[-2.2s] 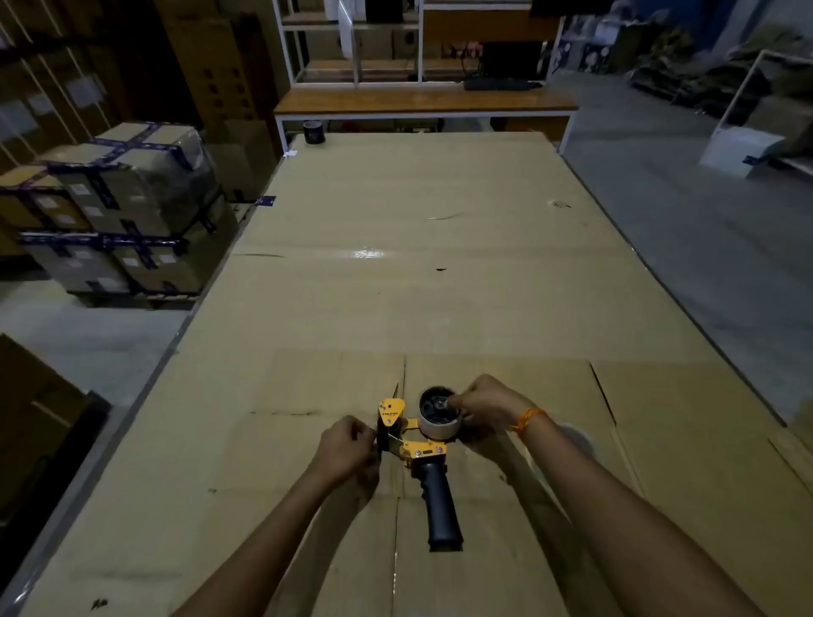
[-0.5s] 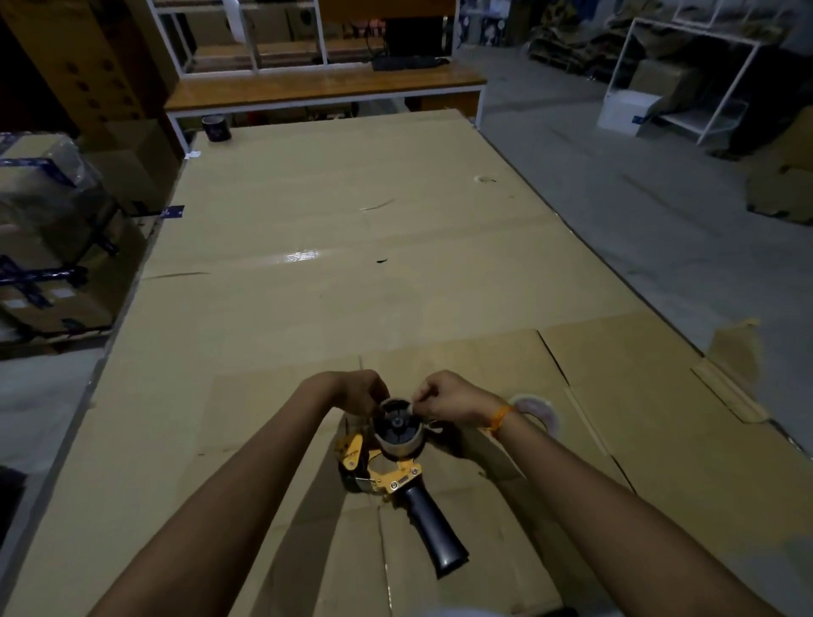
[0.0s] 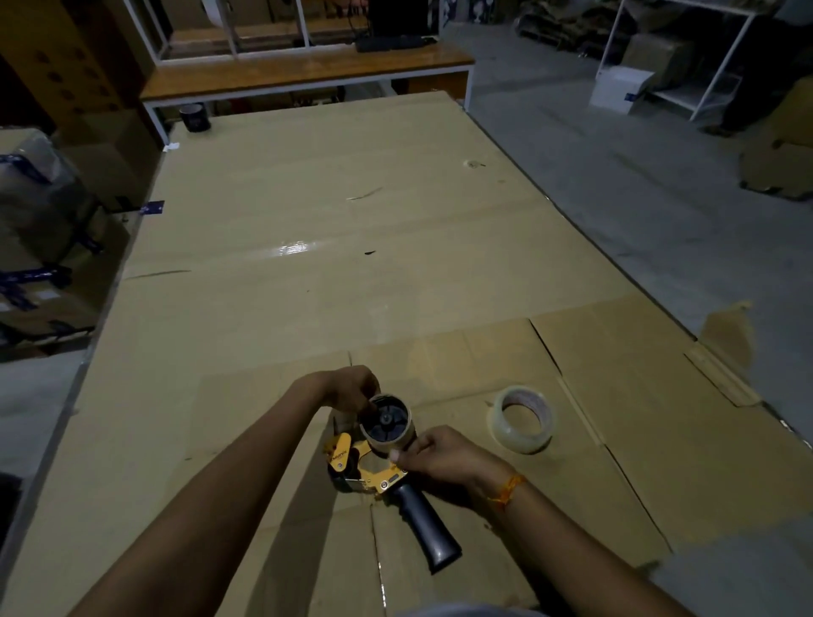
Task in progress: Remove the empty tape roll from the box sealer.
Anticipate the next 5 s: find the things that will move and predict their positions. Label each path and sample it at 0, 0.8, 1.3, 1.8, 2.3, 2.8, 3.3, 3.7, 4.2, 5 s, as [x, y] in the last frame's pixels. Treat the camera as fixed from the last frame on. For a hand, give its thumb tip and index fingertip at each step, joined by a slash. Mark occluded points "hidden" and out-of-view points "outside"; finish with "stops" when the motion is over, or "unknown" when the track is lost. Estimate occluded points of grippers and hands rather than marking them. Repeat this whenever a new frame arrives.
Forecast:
yellow and black tape dispenser: [387, 480] [389, 479] [390, 474] [394, 475] [402, 478] [399, 479] [400, 478] [402, 476] [402, 471] [402, 467]
left hand: [371, 411]/[370, 405] [361, 411]/[364, 403] [364, 397]/[344, 415] [388, 433]/[369, 426] [386, 442]/[391, 441] [379, 443]/[400, 447] [378, 444]/[397, 442] [381, 441]/[395, 446] [388, 433]/[396, 436] [389, 426]/[397, 427]
right hand: [392, 459]/[407, 466] [391, 505]/[410, 494] [382, 490]/[410, 501] [390, 518]/[399, 517] [398, 523]/[414, 516] [399, 523]/[411, 508] [398, 524]/[405, 509] [413, 491]/[420, 501] [394, 402]/[413, 411] [401, 403]/[413, 402]

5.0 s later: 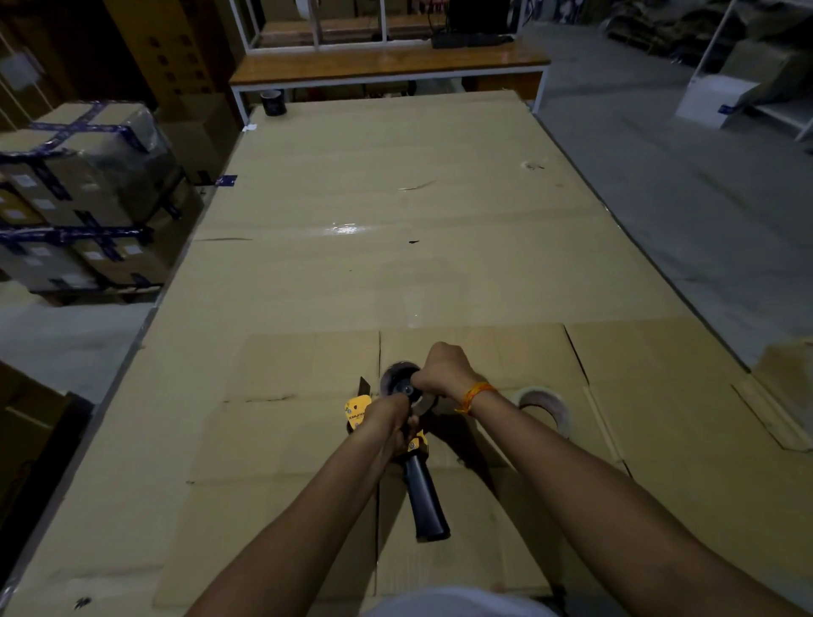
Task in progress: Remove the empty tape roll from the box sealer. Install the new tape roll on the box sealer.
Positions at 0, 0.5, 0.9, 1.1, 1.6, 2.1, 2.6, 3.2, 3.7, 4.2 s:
yellow and black tape dispenser: [413, 444] [413, 445] [411, 447] [413, 445] [411, 436] [412, 438] [415, 435] [416, 427] [412, 426] [406, 427]
empty cardboard tape core: [406, 387] [399, 387] [394, 389] [395, 387] [421, 373] [502, 354] stops
full roll of clear tape: [540, 413] [540, 413] [540, 413] [540, 413] [540, 413] [540, 413] [538, 422] [513, 393] [412, 373] [399, 376]
left hand: [406, 403]/[414, 407] [403, 397]/[413, 410] [400, 397]/[408, 406] [408, 397]/[411, 405] [420, 377]/[417, 391] [421, 402]/[422, 408] [409, 418]/[412, 411] [410, 428]/[418, 420] [388, 412]/[392, 422] [381, 409]/[385, 434]
right hand: [419, 381]/[431, 382] [412, 385]/[424, 382] [403, 378]/[415, 377] [400, 376]/[418, 371] [427, 412]/[407, 349] [488, 372]/[508, 340] [508, 395]/[544, 346] [497, 419]/[510, 364] [409, 399]/[404, 339] [395, 402]/[390, 347]

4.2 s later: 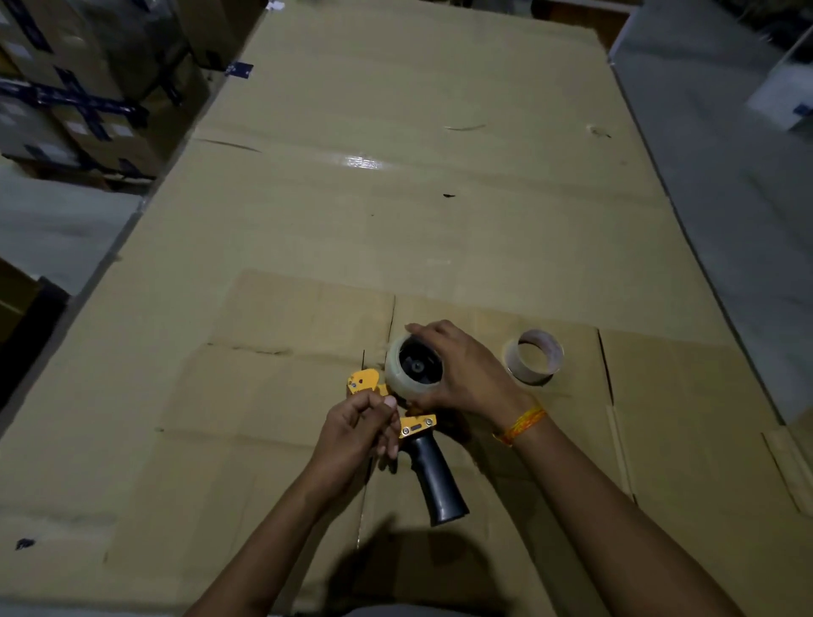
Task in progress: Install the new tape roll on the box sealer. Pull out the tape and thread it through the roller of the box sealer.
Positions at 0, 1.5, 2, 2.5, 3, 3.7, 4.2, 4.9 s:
full roll of clear tape: [417, 365] [412, 370] [409, 369] [412, 370] [413, 371] [405, 370] [400, 373] [394, 373]
left hand: [390, 401]/[390, 428] [339, 435]/[348, 408] [345, 437]/[353, 430] [372, 421]/[370, 414] [400, 391]/[377, 388] [381, 418]/[375, 429] [365, 446]/[360, 449] [334, 442]/[332, 442]
right hand: [408, 396]/[410, 326] [384, 453]/[377, 427] [397, 397]/[422, 324] [432, 402]/[409, 321] [436, 402]/[408, 322] [403, 450]/[426, 443] [409, 443]/[428, 432] [418, 439]/[432, 417]

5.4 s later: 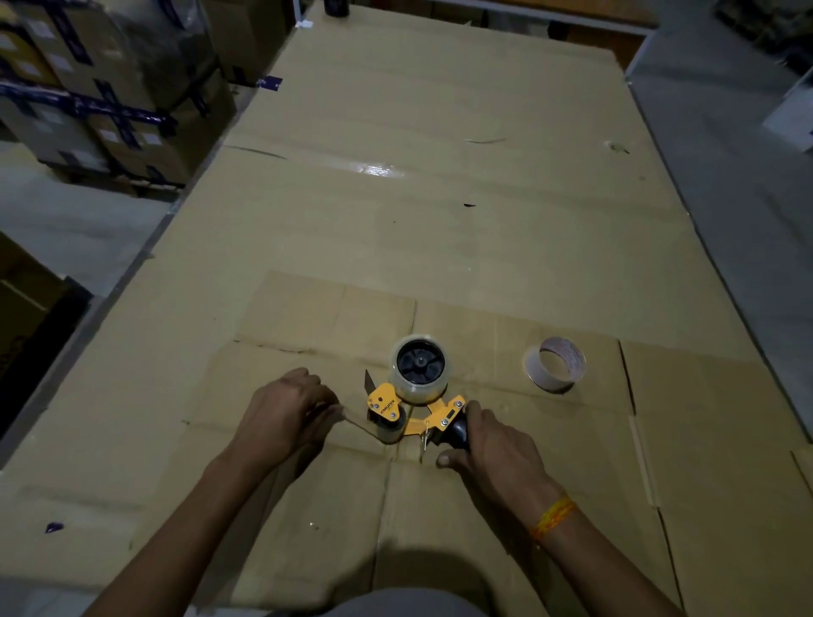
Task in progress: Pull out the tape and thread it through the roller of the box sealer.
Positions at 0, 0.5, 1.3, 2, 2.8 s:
yellow and black tape dispenser: [438, 417] [434, 415] [435, 413] [435, 411] [422, 426]
left hand: [339, 405]/[332, 409] [342, 389]/[345, 369] [367, 375]/[365, 375] [342, 372]/[345, 375] [337, 369]/[344, 374]
right hand: [435, 450]/[463, 417] [427, 433]/[446, 391] [426, 431]/[446, 387] [421, 430]/[456, 406] [408, 444]/[449, 469]

